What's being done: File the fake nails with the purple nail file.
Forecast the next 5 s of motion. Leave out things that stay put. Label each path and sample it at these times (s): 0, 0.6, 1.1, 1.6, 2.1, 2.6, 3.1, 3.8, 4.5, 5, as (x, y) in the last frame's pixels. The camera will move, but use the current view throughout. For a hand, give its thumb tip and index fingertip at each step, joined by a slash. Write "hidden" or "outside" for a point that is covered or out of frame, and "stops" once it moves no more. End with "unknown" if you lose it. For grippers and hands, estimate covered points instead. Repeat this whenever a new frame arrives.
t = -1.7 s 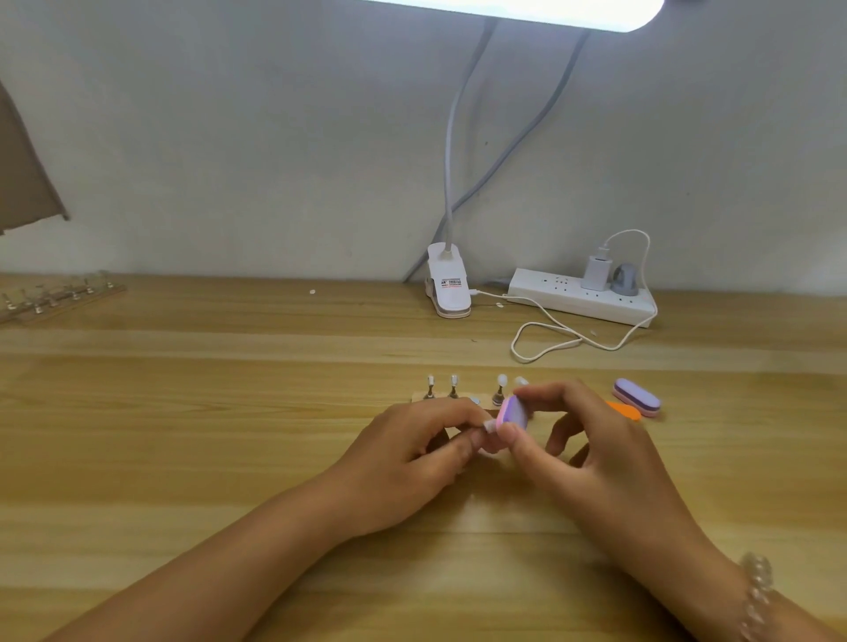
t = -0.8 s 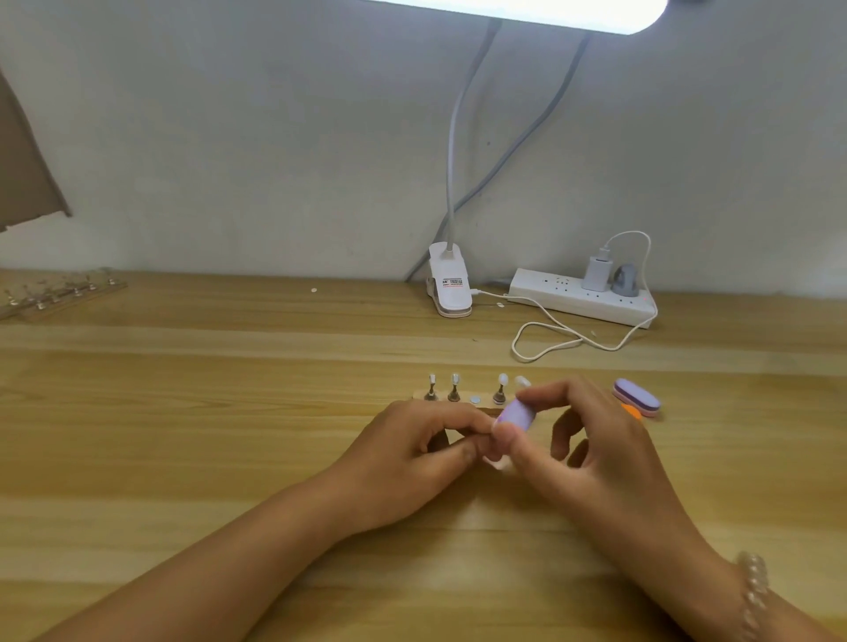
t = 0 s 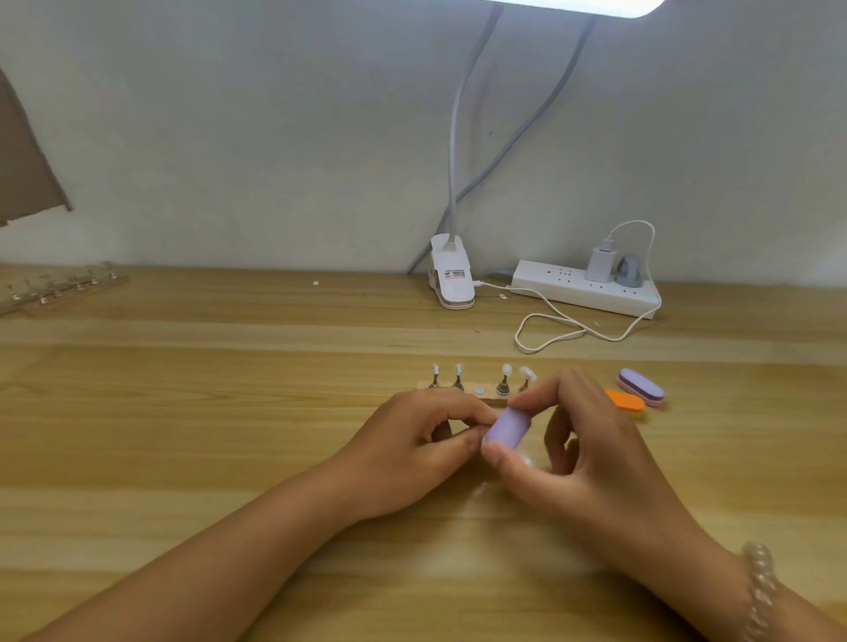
purple and pink nail file: (507, 429) (516, 408) (504, 421) (529, 391) (510, 398) (495, 405) (501, 410) (507, 405) (499, 409) (530, 383)
left hand: (484, 435)/(508, 441) (486, 430)/(502, 429) (483, 429)/(506, 429) (487, 417)/(503, 430) (477, 411)/(497, 428) (475, 409)/(488, 429) (482, 416)/(494, 442) (477, 411)/(489, 426) (467, 409)/(490, 414) (477, 408)/(495, 416)
right hand: (483, 444)/(515, 416) (490, 431)/(520, 396) (481, 442)/(511, 409) (514, 405)/(534, 381) (495, 423)/(507, 386) (490, 429)/(489, 370) (483, 430)/(499, 388) (491, 430)/(517, 391) (481, 438)/(503, 390) (512, 408)/(523, 374)

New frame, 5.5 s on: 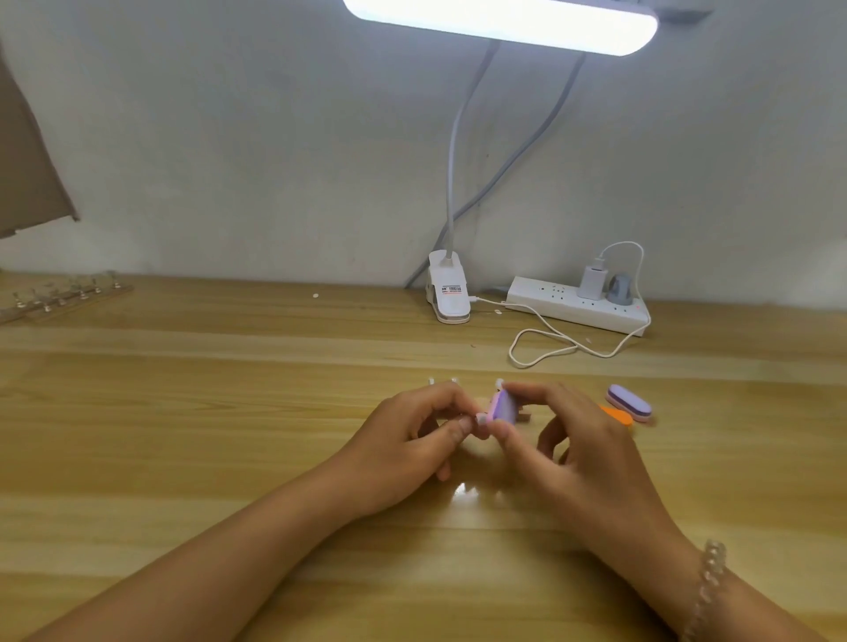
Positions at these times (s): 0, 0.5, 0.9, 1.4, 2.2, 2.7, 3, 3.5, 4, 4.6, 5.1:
purple and pink nail file: (503, 408) (488, 428) (511, 410) (491, 412) (483, 428) (490, 423) (494, 420) (506, 405) (495, 411) (496, 409) (491, 418)
left hand: (464, 419)/(480, 428) (469, 433)/(484, 440) (481, 434)/(489, 441) (463, 416)/(482, 422) (464, 422)/(492, 428) (472, 427)/(495, 437) (468, 421)/(497, 428) (470, 417)/(496, 427) (467, 411)/(477, 424) (472, 417)/(494, 430) (467, 417)/(486, 435)
right hand: (489, 431)/(496, 394) (471, 451)/(483, 413) (496, 426)/(511, 407) (482, 431)/(495, 405) (471, 447)/(487, 419) (479, 445)/(489, 413) (481, 439)/(494, 411) (489, 427)/(502, 401) (479, 436)/(492, 396) (487, 430)/(497, 394) (479, 434)/(492, 403)

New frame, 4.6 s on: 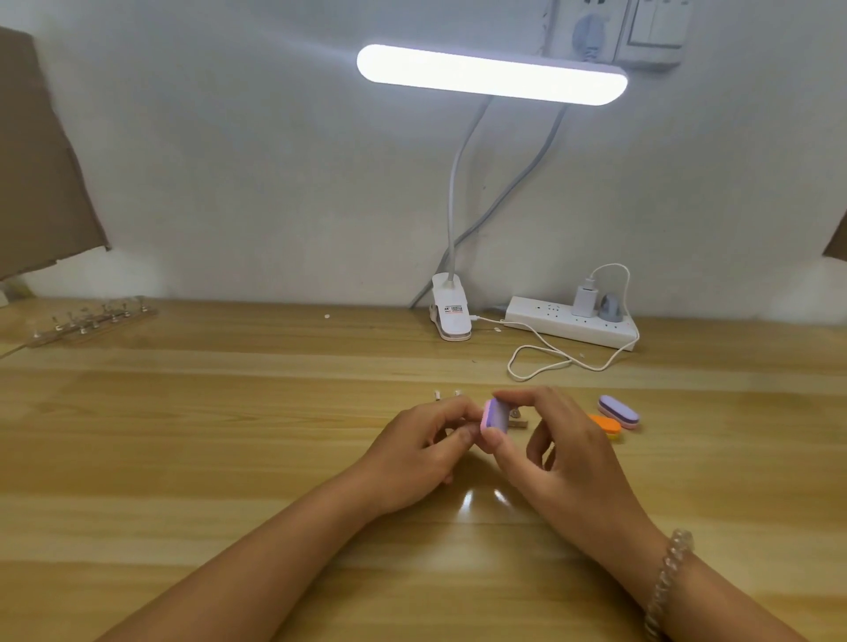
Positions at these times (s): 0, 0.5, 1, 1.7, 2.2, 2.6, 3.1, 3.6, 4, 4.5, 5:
right hand: (487, 434)/(495, 402) (480, 437)/(491, 411) (492, 423)/(504, 408) (485, 434)/(499, 405) (489, 430)/(500, 404) (486, 432)/(499, 410) (480, 439)/(488, 411) (477, 445)/(487, 413) (497, 421)/(511, 395) (488, 428)/(500, 407) (488, 434)/(509, 414)

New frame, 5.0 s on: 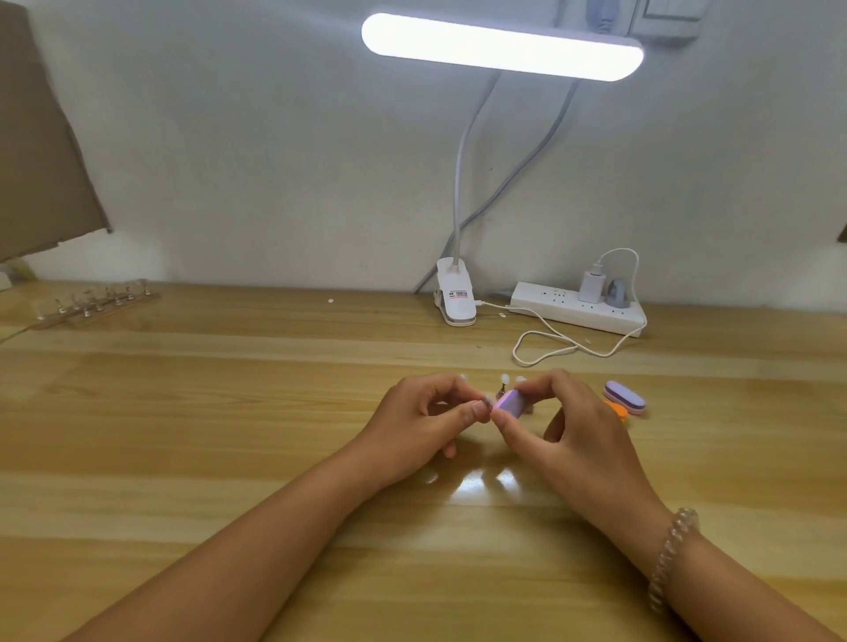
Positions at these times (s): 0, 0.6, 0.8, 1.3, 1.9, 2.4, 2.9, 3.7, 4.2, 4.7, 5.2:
purple and pink nail file: (510, 404) (536, 426) (546, 434) (563, 423) (554, 428) (544, 436) (541, 437) (542, 441) (524, 425) (506, 416) (513, 407)
fake nail on metal peg: (487, 408) (492, 404) (495, 402) (516, 399) (509, 408) (491, 392) (473, 377) stops
fake nail on metal peg: (464, 378) (464, 378) (464, 378) (464, 378) (489, 415) (495, 415) (490, 420) (486, 412) (481, 406) (485, 408) (490, 411)
wooden nail holder with pegs: (527, 409) (527, 409) (527, 409) (478, 402) (498, 417) (492, 419) (475, 398) stops
left hand: (480, 404)/(490, 410) (491, 410)/(493, 413) (490, 411)/(498, 412) (451, 402)/(432, 364) (480, 429)/(485, 404) (483, 429)/(487, 404) (447, 395)/(438, 363) (487, 418)/(485, 417) (474, 416)/(490, 413) (493, 421)/(503, 414) (485, 420)/(494, 420)
right hand: (494, 418)/(515, 398) (512, 389)/(518, 399) (492, 421)/(499, 404) (513, 411)/(518, 397) (508, 419)/(512, 403) (495, 430)/(493, 406) (492, 433)/(492, 418) (496, 434)/(527, 422) (504, 438)/(521, 419) (492, 441)/(493, 399) (494, 432)/(509, 388)

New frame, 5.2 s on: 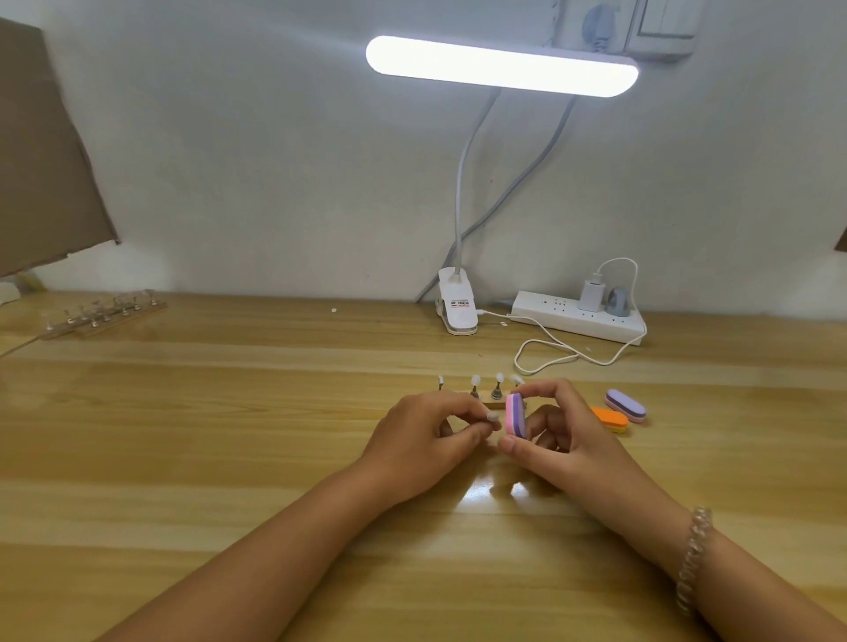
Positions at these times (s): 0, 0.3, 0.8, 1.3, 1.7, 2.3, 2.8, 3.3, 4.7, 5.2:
purple and pink nail file: (515, 416) (508, 423) (508, 421) (506, 425) (500, 438) (503, 414) (494, 442) (506, 420) stops
right hand: (496, 441)/(511, 397) (494, 448)/(501, 410) (491, 448)/(512, 428) (490, 451)/(510, 426) (487, 471)/(505, 439) (503, 436)/(485, 395) (483, 470)/(507, 441) (493, 445)/(513, 429) (496, 431)/(511, 421) (495, 430)/(516, 421)

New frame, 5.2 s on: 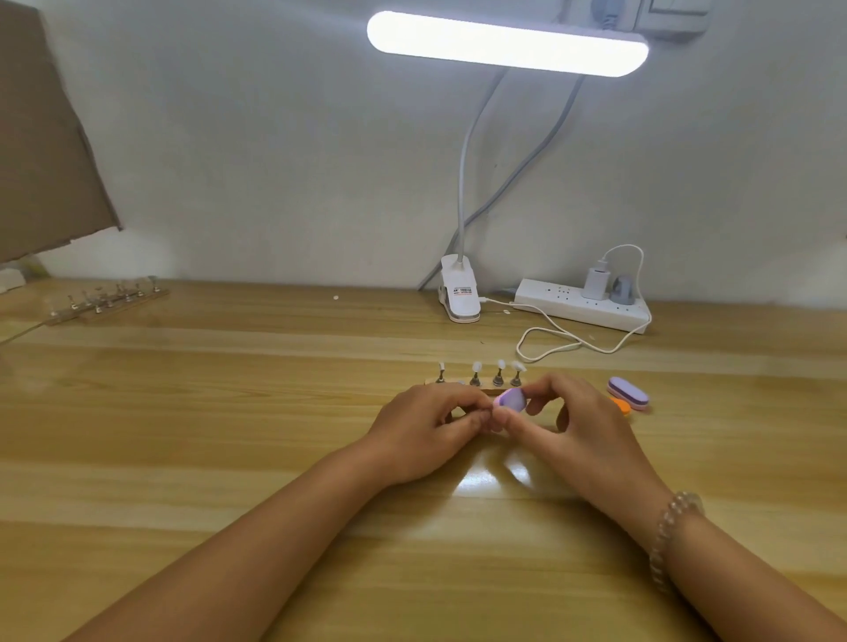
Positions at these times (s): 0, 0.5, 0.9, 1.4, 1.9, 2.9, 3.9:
right hand: (495, 416)/(516, 408) (486, 431)/(517, 416) (491, 428)/(533, 413) (495, 418)/(534, 406) (494, 415)/(515, 405) (484, 424)/(510, 399) (485, 427)/(512, 403)

